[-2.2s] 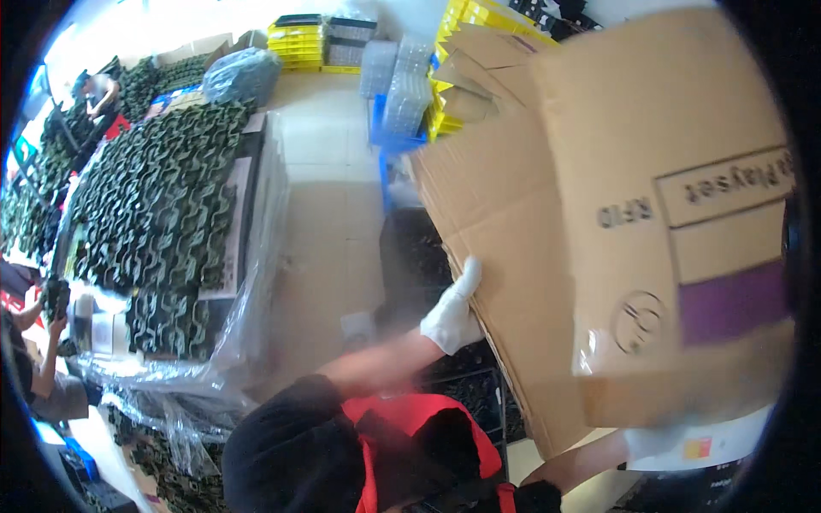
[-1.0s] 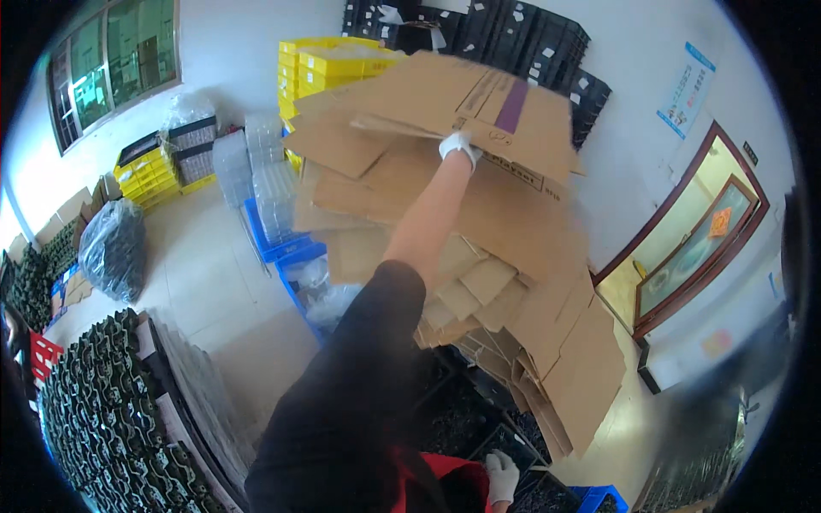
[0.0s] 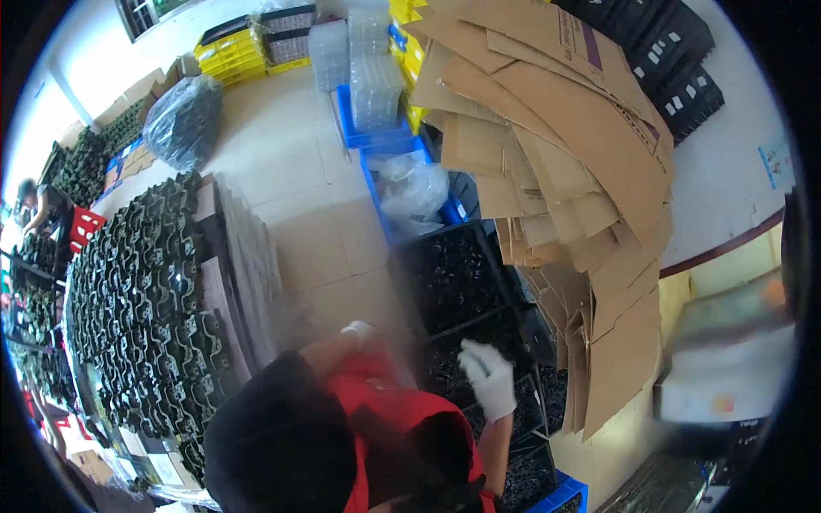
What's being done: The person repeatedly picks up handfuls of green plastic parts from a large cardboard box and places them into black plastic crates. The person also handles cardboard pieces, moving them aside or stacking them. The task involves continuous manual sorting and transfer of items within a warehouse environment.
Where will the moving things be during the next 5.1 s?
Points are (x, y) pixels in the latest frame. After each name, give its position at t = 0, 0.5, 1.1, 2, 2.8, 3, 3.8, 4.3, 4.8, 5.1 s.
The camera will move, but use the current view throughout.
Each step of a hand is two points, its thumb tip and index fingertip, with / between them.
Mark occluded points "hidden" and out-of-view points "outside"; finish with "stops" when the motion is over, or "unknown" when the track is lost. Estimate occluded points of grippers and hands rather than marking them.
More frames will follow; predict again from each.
left hand: (369, 347)/(368, 341) (303, 272)/(306, 272) (282, 198)/(282, 199) (319, 101)/(316, 105) (333, 114)/(332, 117) (333, 146)/(333, 148) (374, 260)/(374, 260) (413, 393)/(412, 387) (455, 465)/(457, 460) outside
right hand: (467, 360)/(467, 347) (225, 49)/(209, 55) outside (360, 81)/(360, 92) (299, 170)/(296, 176) (258, 203)/(257, 207) (260, 232)/(258, 233) (319, 400)/(322, 401) (364, 507)/(360, 501) outside/(369, 512)

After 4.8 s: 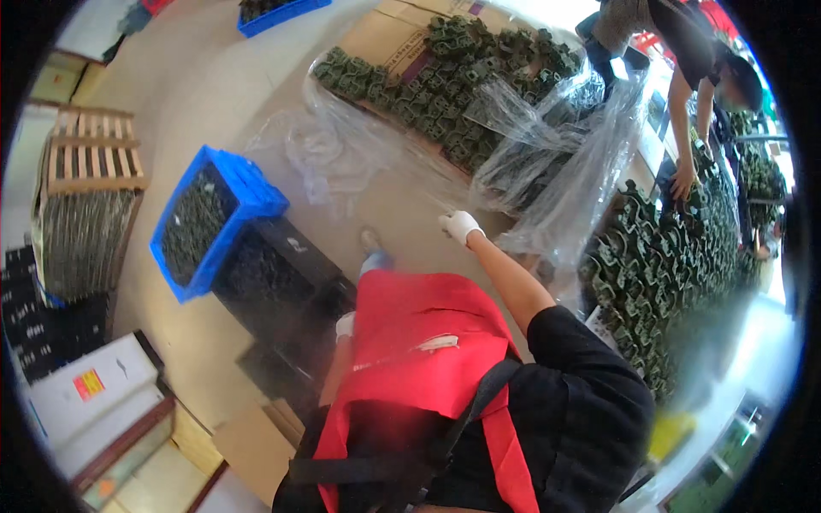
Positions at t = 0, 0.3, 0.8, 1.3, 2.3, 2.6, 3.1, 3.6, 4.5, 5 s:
bunch of green plastic parts: (362, 82) (362, 82) (362, 82) (373, 97) (365, 82) (366, 85) (377, 90) (378, 90) outside outside
left hand: (362, 316)/(360, 318) (284, 230)/(285, 233) (321, 92)/(311, 88) (348, 72)/(336, 63) (334, 48)/(342, 63) (337, 55)/(346, 70) (345, 56)/(355, 74) (359, 68)/(362, 65) outside outside
right hand: (444, 227)/(449, 229) (426, 195)/(427, 207) (417, 111)/(442, 129) (414, 109)/(447, 114) (388, 64)/(410, 60) (390, 56)/(407, 63) (419, 82)/(423, 93) (404, 87)/(405, 94) outside/(389, 3) outside

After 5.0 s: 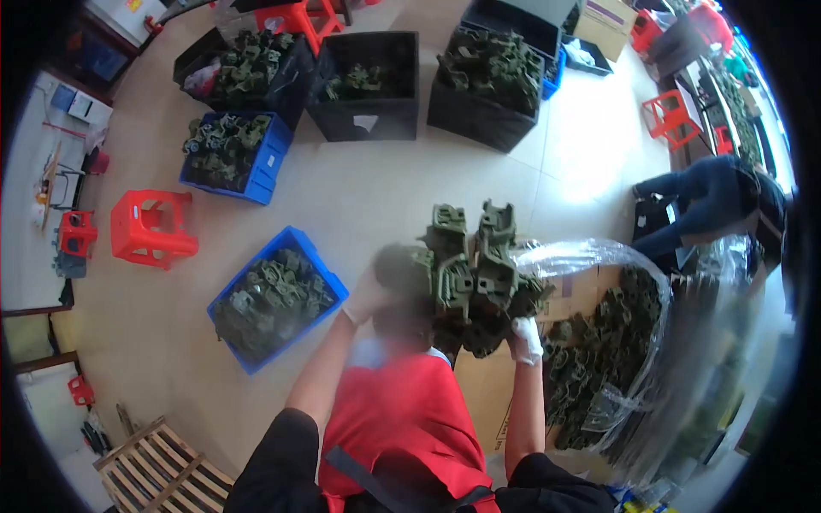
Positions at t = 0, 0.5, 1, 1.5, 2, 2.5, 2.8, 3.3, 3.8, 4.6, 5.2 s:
bunch of green plastic parts: (464, 282) (362, 102) (355, 71) stops
bunch of green plastic parts: hidden hidden hidden (563, 363) (563, 363) (563, 363) (555, 363) (550, 362) (543, 349) (524, 348) (459, 142)
left hand: (409, 294)/(406, 249) (320, 93)/(320, 86) (332, 72)/(317, 77) (386, 194)/(387, 184) (462, 336)/(463, 321) (542, 328)/(533, 310) (547, 338)/(541, 313) (532, 354)/(525, 346) (546, 335)/(545, 336) (535, 335)/(537, 320) (433, 114)/(436, 113)
right hand: (510, 322)/(509, 287) (395, 78)/(390, 82) (386, 72)/(399, 76) (412, 288)/(409, 297) (438, 383)/(428, 388) (561, 391)/(568, 404) (574, 375)/(587, 384) (598, 355)/(602, 360) (577, 347)/(570, 367) (553, 354)/(541, 371) (506, 126)/(514, 158)

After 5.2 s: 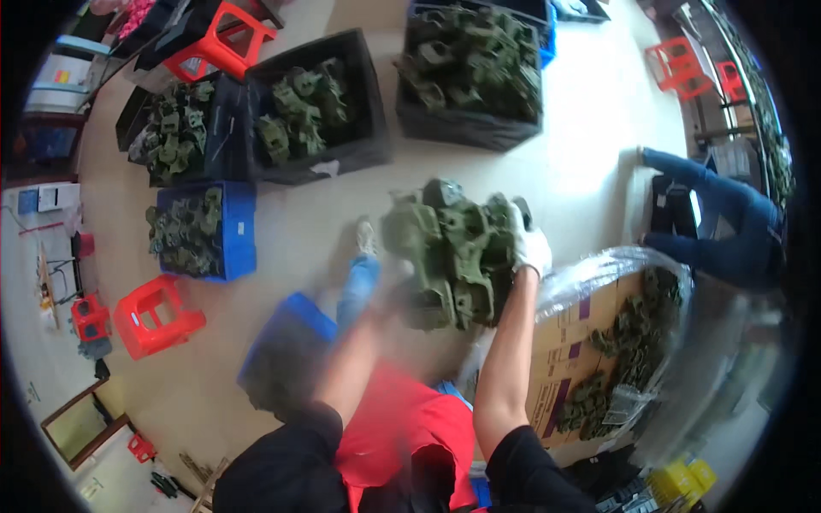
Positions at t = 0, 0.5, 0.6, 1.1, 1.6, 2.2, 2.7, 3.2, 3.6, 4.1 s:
bunch of green plastic parts: (455, 254) (310, 101) (317, 89) (317, 89) hidden hidden hidden hidden hidden hidden
bunch of green plastic parts: hidden hidden hidden (637, 322) (637, 322) (636, 318) (642, 302) (626, 298) (617, 296) (645, 311)
left hand: (410, 257)/(417, 225) (296, 105)/(272, 105) (291, 109)/(268, 105) (379, 154)/(373, 148) (639, 261)/(639, 240) (667, 317)/(676, 302) (675, 298)/(669, 290) (652, 294)/(645, 289) (653, 309)/(635, 305) (678, 288)/(659, 290)
right hand: (518, 207)/(530, 231) (332, 75)/(354, 79) (328, 81)/(347, 86) (474, 236)/(469, 251) (601, 304)/(586, 306) (611, 340)/(593, 358) (616, 323)/(611, 320) (614, 314)/(608, 308) (596, 315)/(602, 314) (641, 345)/(641, 328)

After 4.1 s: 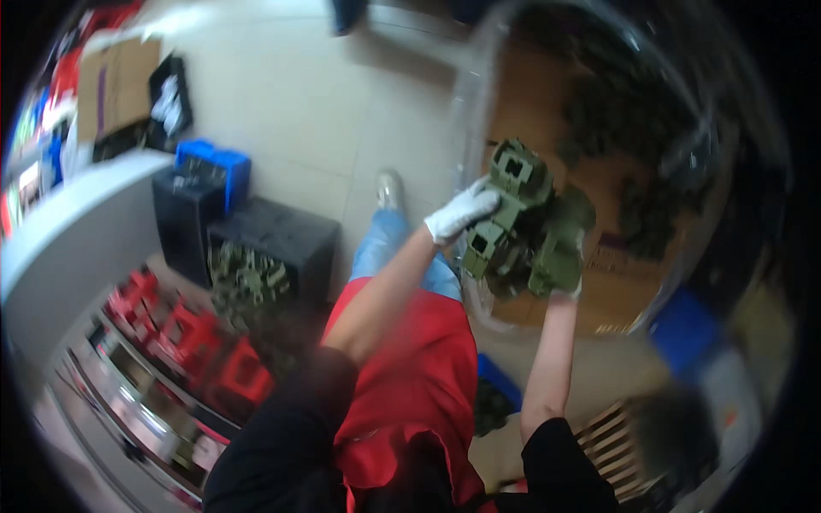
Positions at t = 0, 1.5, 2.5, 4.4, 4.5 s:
bunch of green plastic parts: (526, 224) (320, 382) hidden hidden hidden
bunch of green plastic parts: (616, 109) (616, 109) (616, 109) (706, 110) (707, 112)
left hand: (497, 201)/(507, 177) (329, 404)/(341, 404) (325, 327)/(316, 315) (648, 83)/(644, 72) (648, 84)/(645, 74)
right hand: (578, 231)/(557, 215) (292, 385)/(283, 368) (464, 275)/(475, 265) (659, 169)/(646, 152) (661, 169)/(648, 154)

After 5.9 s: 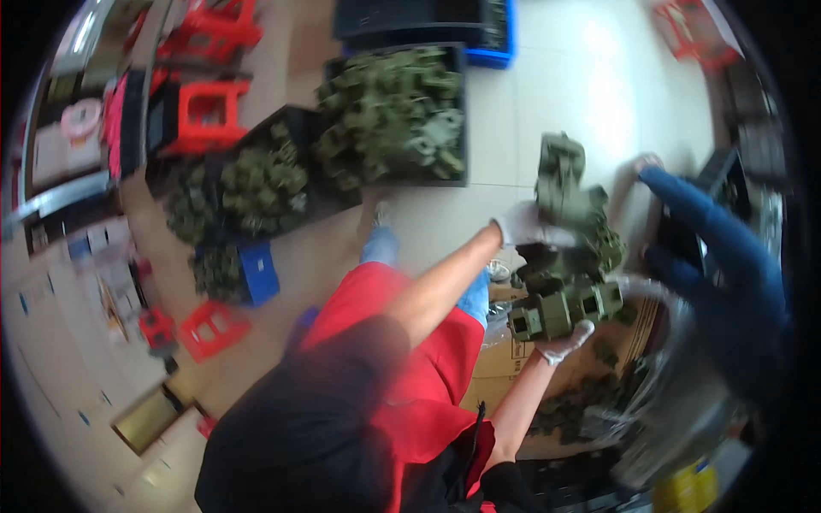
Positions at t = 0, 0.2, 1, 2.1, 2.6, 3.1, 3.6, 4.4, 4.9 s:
bunch of green plastic parts: (567, 254) (309, 175) (212, 170) hidden hidden hidden hidden hidden hidden
single green plastic part: hidden hidden hidden (522, 219) (528, 227) (563, 249) (624, 210) (578, 147) (618, 214)
black plastic crate: (410, 18) (410, 18) (410, 18) (410, 18) outside outside (581, 132) (560, 150) (607, 217)
left hand: (567, 247)/(571, 220) (354, 177)/(332, 138) (243, 209)/(245, 218) (472, 62)/(476, 76) (422, 10)/(422, 15) (475, 0)/(482, 7) (503, 126)/(511, 110) (510, 115)/(518, 104) (575, 302)/(584, 288)
right hand: (588, 327)/(587, 286) (427, 217)/(426, 198) (239, 158)/(247, 149) (511, 240)/(535, 239) (515, 243)/(523, 243) (537, 269)/(547, 270) (589, 212)/(575, 215) (536, 324)/(530, 321) (479, 350)/(470, 349)

